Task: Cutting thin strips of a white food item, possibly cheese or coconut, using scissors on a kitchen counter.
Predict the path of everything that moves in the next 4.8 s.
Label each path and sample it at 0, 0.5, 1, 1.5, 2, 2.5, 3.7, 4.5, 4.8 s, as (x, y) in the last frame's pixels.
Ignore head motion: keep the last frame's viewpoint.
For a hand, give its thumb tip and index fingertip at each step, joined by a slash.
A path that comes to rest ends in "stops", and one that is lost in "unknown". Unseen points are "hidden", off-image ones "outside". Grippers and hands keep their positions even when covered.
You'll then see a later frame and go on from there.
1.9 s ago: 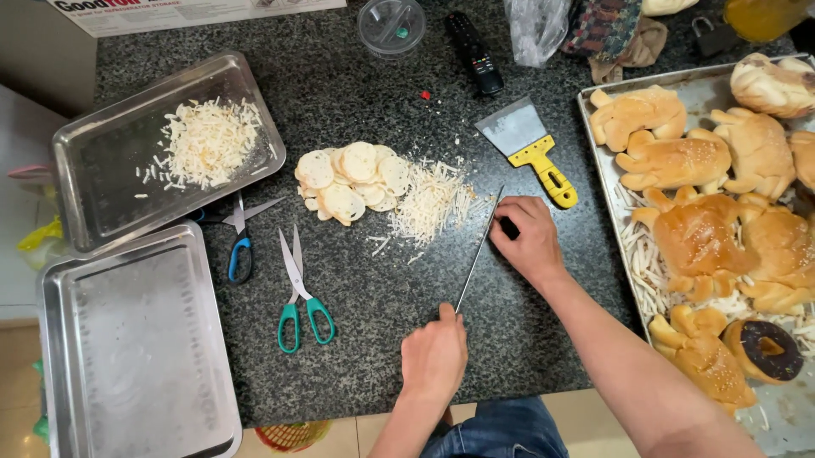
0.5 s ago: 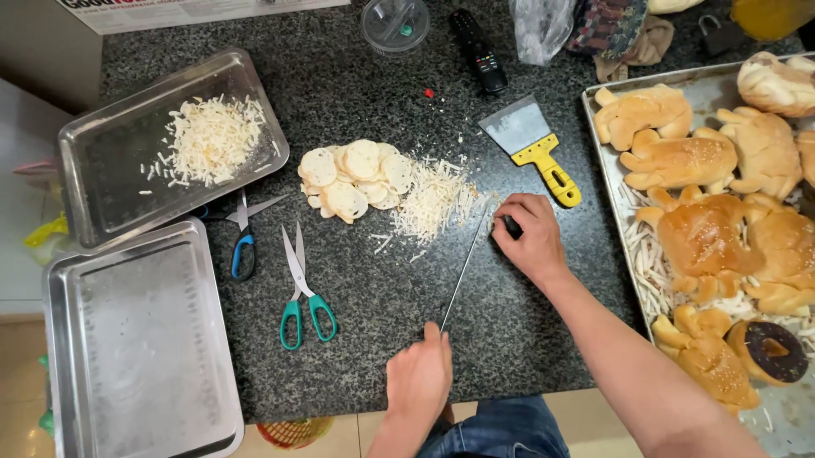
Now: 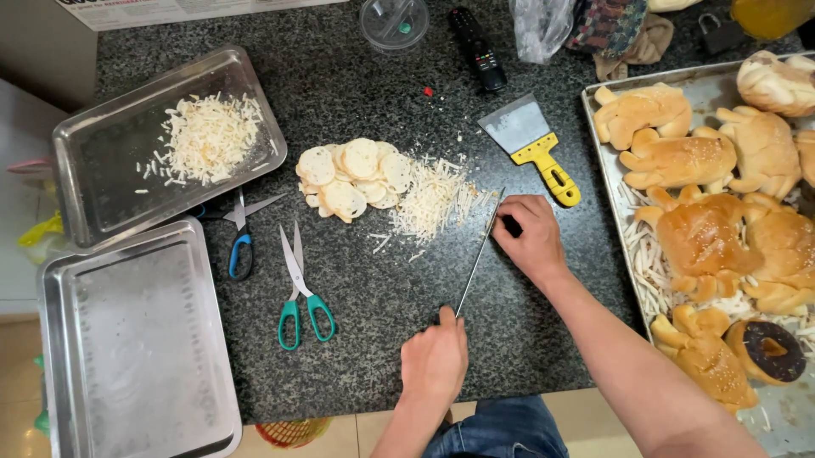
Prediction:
long knife with dark handle: (467, 286) (474, 269) (461, 300) (453, 306) (468, 288) (469, 285) (462, 354) (522, 323) (508, 341)
left hand: (458, 324)/(446, 327) (465, 308)/(452, 313) (454, 333)/(442, 338) (453, 332)/(440, 338) (460, 325)/(448, 330) (457, 324)/(447, 331) (442, 356)/(429, 359) (457, 339)/(442, 341) (442, 335)/(430, 341)

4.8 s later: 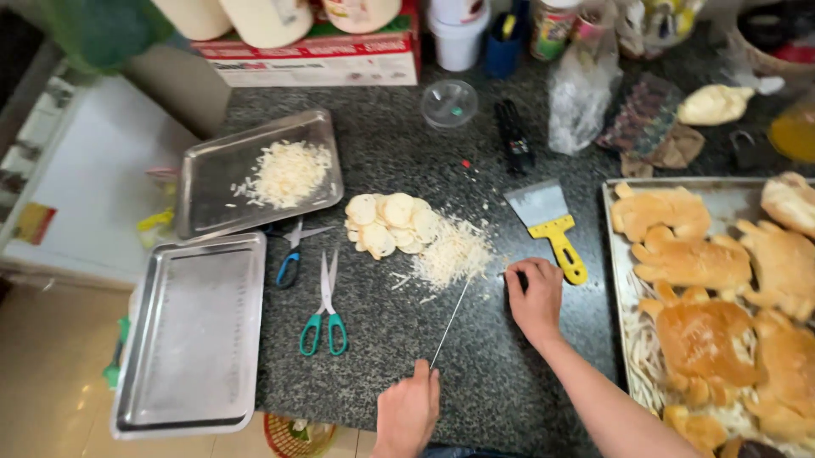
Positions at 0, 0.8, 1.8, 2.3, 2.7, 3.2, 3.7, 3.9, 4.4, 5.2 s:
long knife with dark handle: (442, 343) (333, 315) (300, 310) stops
green-handled scissors: (326, 303) (326, 303) (369, 327) (378, 326) (427, 325) (454, 306) (432, 297) (430, 303) (430, 315) (433, 310)
small stack of round white slices: (427, 224) (427, 224) (491, 229) (522, 232) (514, 258) (503, 256) (498, 262) stops
left hand: (433, 378)/(422, 380) (339, 352)/(324, 338) (368, 353)/(367, 319) (383, 344)/(373, 325) (456, 334)/(430, 310) (467, 320)/(461, 302) (452, 319)/(447, 312) (448, 323)/(445, 320) (452, 327)/(450, 313) (458, 324)/(460, 313)
right hand: (509, 274)/(512, 273) (510, 256)/(507, 258) (490, 241)/(494, 210) (526, 239)/(527, 233) (507, 247)/(510, 239) (486, 252)/(485, 251) (482, 258)/(481, 256) (481, 260)/(483, 259) (487, 257)/(486, 256) (480, 257)/(491, 257)

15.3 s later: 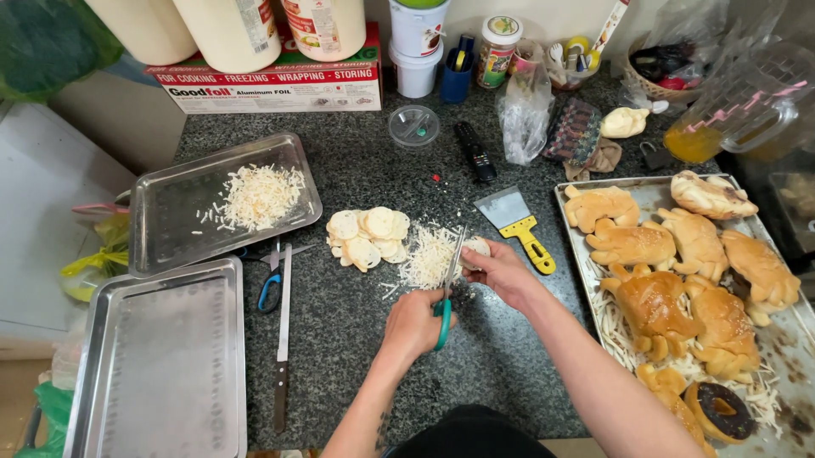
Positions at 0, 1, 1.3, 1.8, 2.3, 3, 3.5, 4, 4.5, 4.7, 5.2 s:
left hand: (456, 318)/(454, 301) (454, 321)/(446, 319) (455, 318)/(451, 304) (452, 323)/(444, 314) (455, 319)/(447, 315) (452, 316)/(447, 308) (454, 320)/(445, 314) stops

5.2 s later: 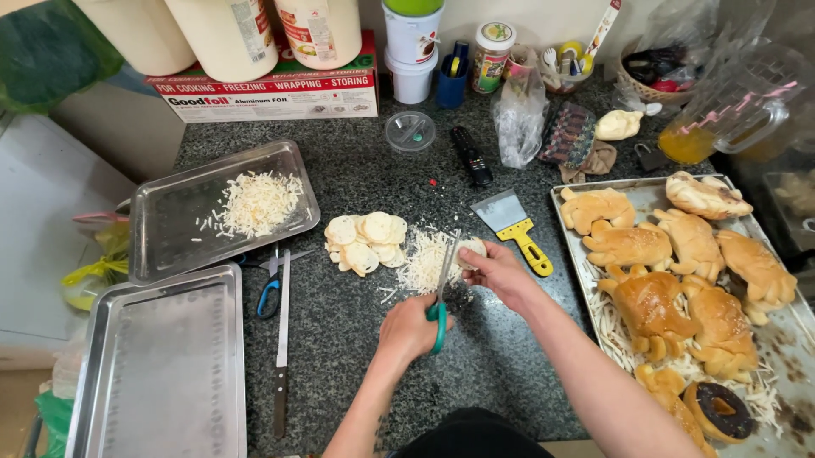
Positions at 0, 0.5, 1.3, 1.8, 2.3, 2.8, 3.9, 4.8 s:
left hand: (450, 324)/(441, 321) (449, 322)/(443, 318) (451, 313)/(447, 305) stops

